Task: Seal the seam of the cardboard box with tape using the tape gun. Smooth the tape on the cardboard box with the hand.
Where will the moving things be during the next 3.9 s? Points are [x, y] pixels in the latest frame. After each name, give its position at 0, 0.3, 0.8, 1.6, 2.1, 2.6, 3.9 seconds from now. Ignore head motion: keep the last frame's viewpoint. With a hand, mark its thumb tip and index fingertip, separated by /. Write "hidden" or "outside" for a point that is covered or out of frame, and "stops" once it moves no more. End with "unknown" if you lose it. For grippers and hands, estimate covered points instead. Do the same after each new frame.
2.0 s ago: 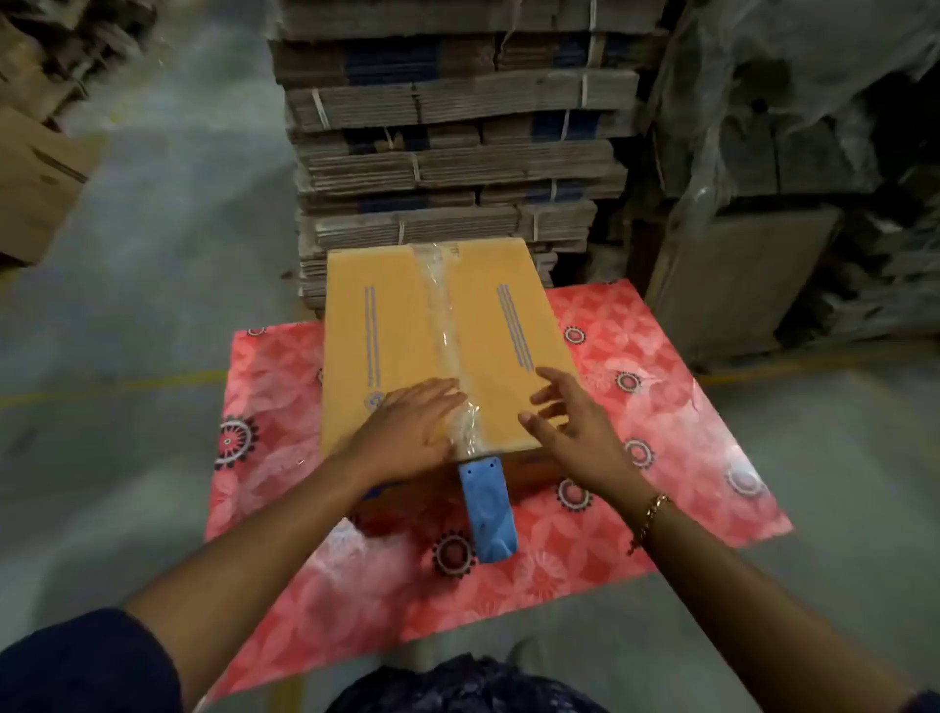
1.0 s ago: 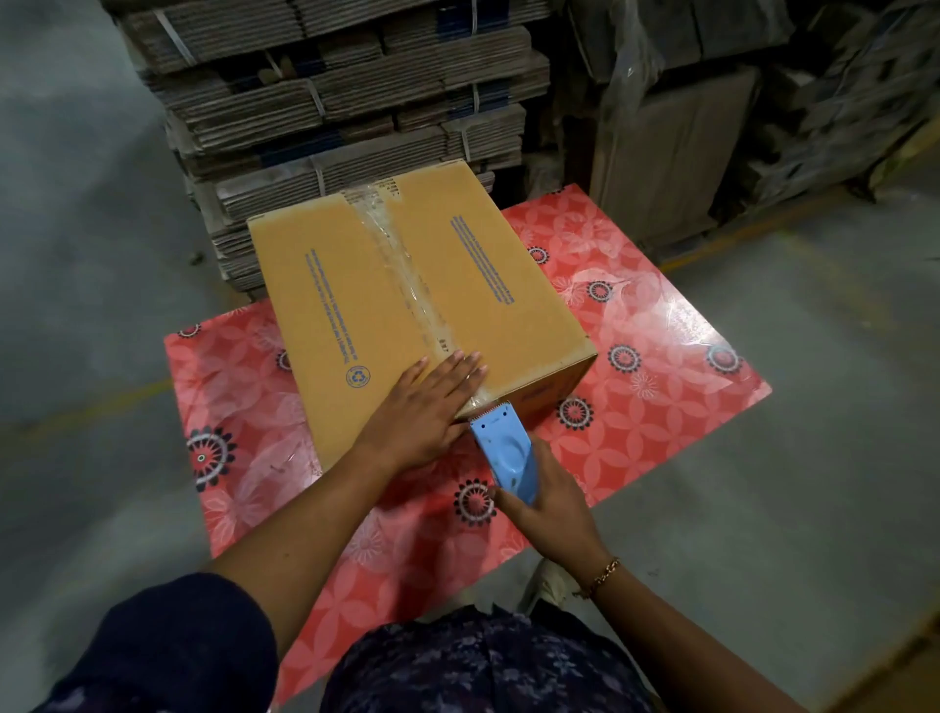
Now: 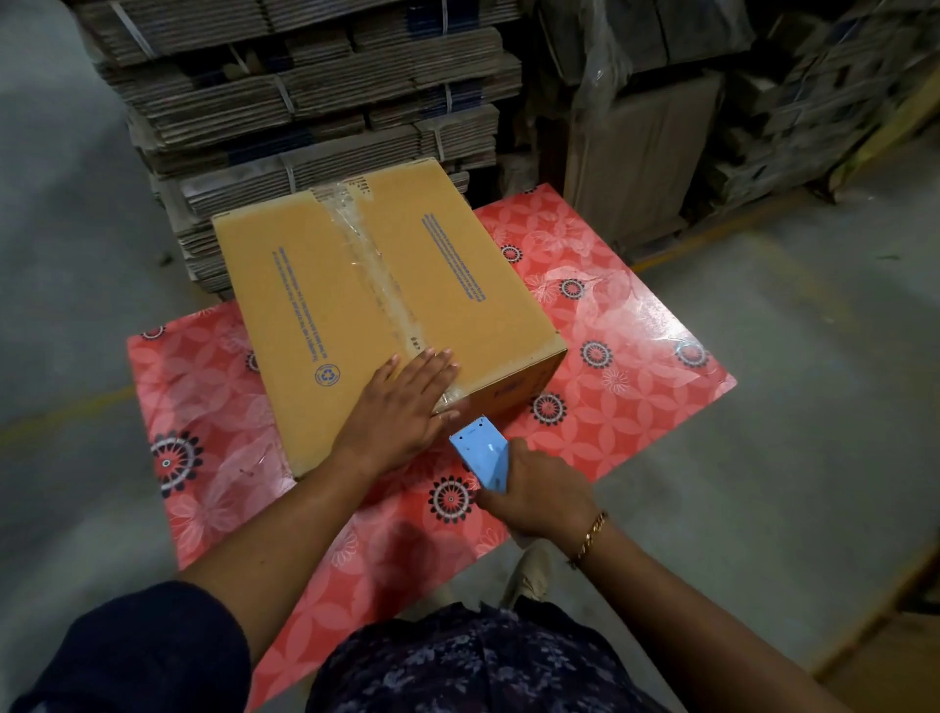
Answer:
blue tape gun with tape roll: [492, 466] [508, 463] [471, 492] stops
right hand: [477, 487]/[510, 459] [474, 446]/[502, 455] [507, 512]/[465, 472] [469, 404]/[474, 417] [468, 406]/[472, 418] [468, 406]/[472, 417] [505, 407]/[491, 343]

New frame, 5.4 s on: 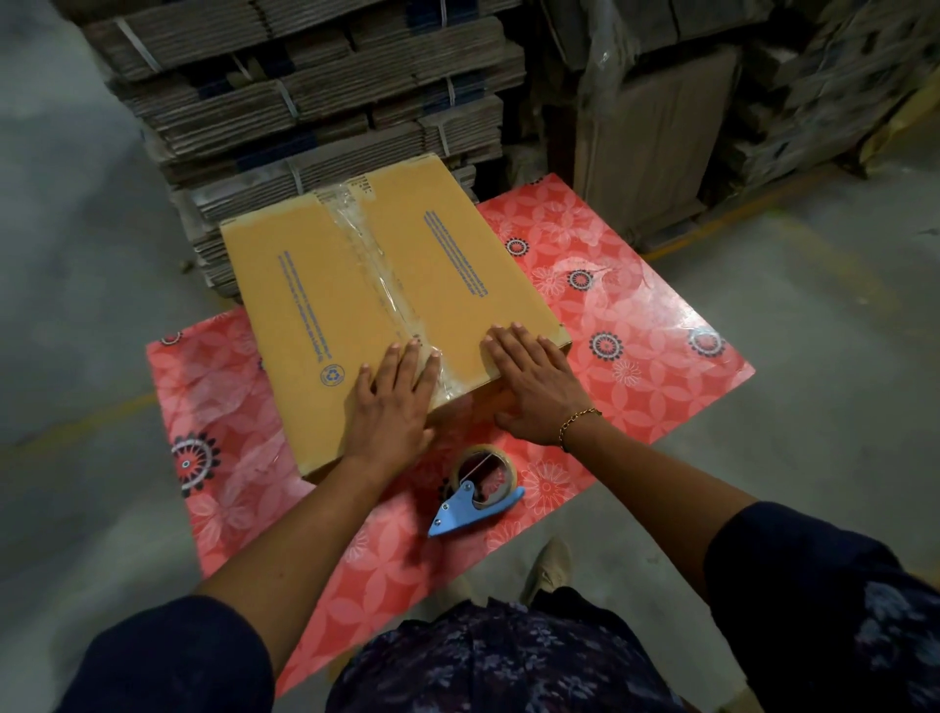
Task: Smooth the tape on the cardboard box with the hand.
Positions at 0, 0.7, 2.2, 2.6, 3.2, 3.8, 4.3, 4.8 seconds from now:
cardboard box: [391, 300] [391, 300] [391, 300] [391, 300] [399, 308] [339, 316] [286, 348] [284, 351]
left hand: [430, 435]/[427, 355] [450, 409]/[428, 358] [439, 423]/[424, 363] [434, 422]/[408, 358] [329, 400]/[292, 417] [258, 432]/[249, 445] [191, 465]/[188, 478] [381, 439]/[367, 422]
right hand: [495, 414]/[492, 338] [463, 411]/[457, 343] [475, 397]/[449, 343] [510, 382]/[484, 338] [520, 310]/[538, 319] [463, 317]/[471, 312] [402, 344]/[420, 341] [494, 429]/[515, 433]

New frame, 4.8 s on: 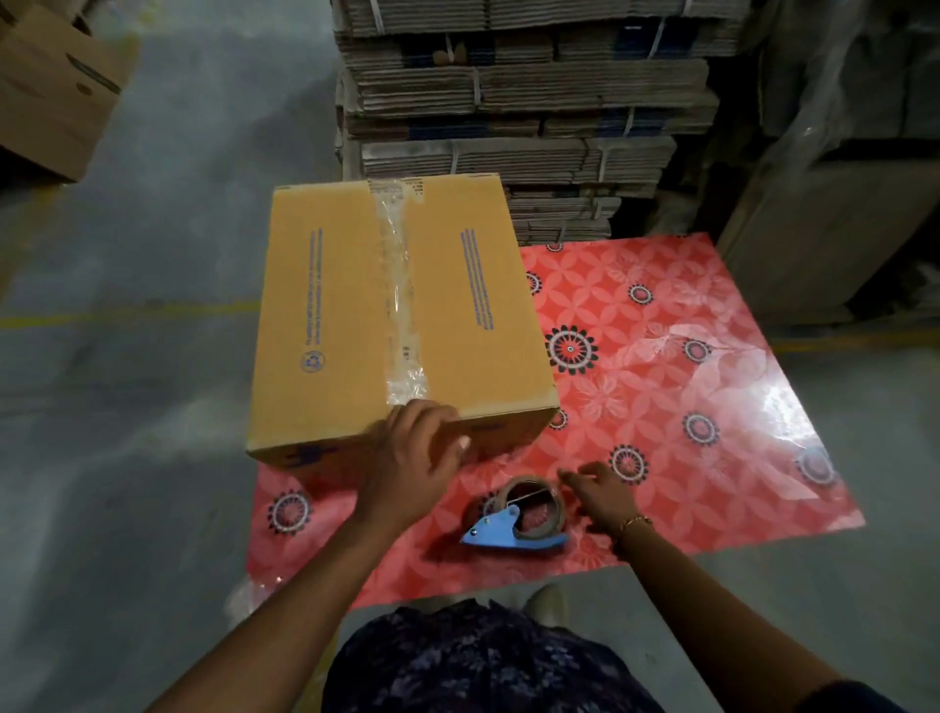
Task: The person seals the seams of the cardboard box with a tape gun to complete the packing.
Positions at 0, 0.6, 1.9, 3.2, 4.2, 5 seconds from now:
blue tape gun with tape roll: [517, 519] [517, 526] [640, 265] [538, 300] [521, 341] [521, 341]
left hand: [459, 436]/[451, 413] [487, 464]/[490, 463] [631, 280]/[664, 273] [530, 301]/[557, 310] [525, 437]/[527, 412] [540, 425]/[540, 422]
right hand: [560, 467]/[576, 479] [537, 516]/[556, 512] [686, 340]/[675, 392] [602, 408]/[609, 422] [566, 416]/[568, 434] [586, 432]/[580, 399]

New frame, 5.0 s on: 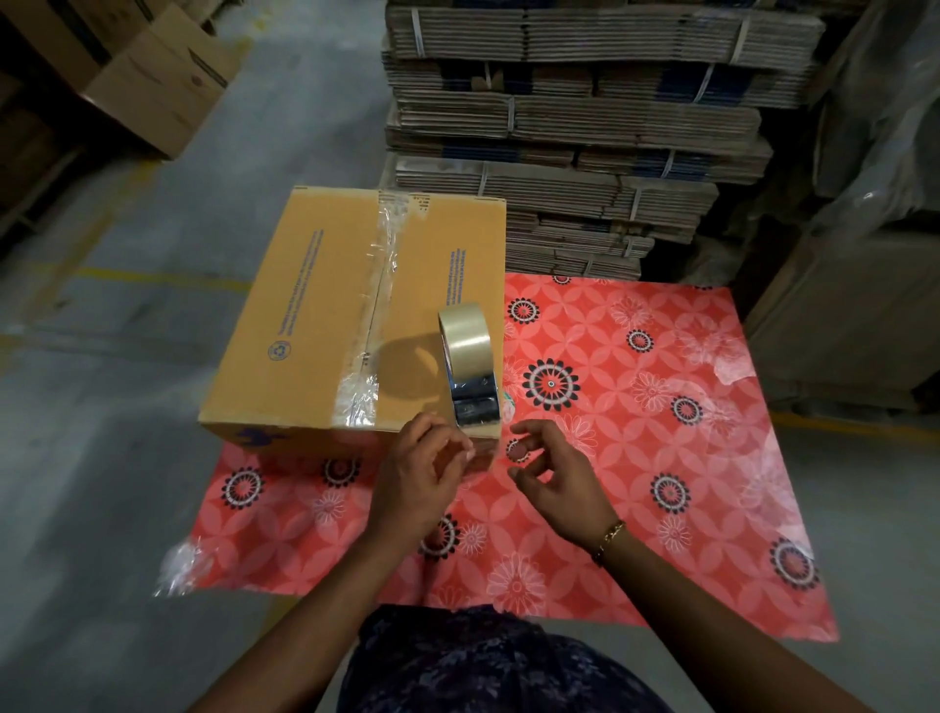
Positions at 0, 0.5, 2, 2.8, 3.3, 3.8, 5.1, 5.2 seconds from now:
blue tape gun with tape roll: [468, 365] [468, 365] [468, 365] [468, 365] [468, 365] [468, 365] [678, 407] [683, 404]
left hand: [466, 452]/[465, 449] [465, 461]/[452, 409] [482, 442]/[457, 441] [484, 437]/[498, 450] [484, 444]/[494, 463] [449, 430]/[450, 452] [629, 436]/[626, 431] [619, 438]/[615, 433]
right hand: [513, 469]/[513, 434] [502, 449]/[504, 450] [502, 432]/[512, 429] [496, 436]/[503, 457] [505, 435]/[510, 458] [538, 397]/[531, 400] [668, 423]/[667, 419] [674, 422]/[675, 413]

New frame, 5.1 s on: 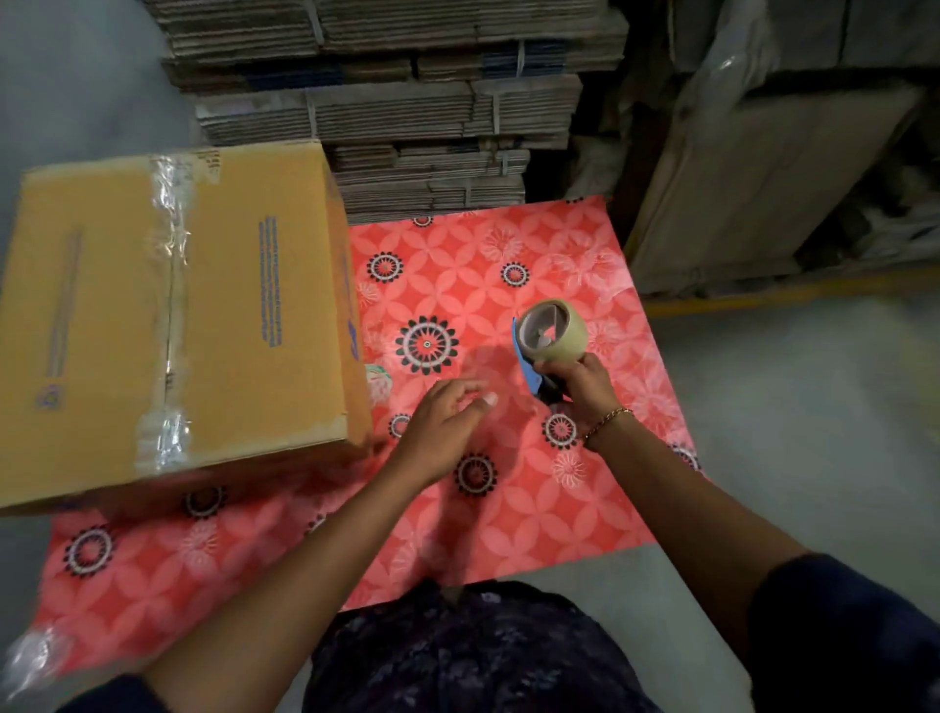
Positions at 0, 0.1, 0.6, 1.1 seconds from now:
blue tape gun with tape roll: [546, 347] [554, 341] [556, 323] [563, 325]
left hand: [489, 399]/[489, 391] [480, 402]/[480, 395] [455, 412]/[452, 406] [451, 419]/[447, 412]
right hand: [536, 368]/[540, 361] [546, 363]/[548, 352] [548, 343]/[555, 340] [566, 344]/[567, 350]

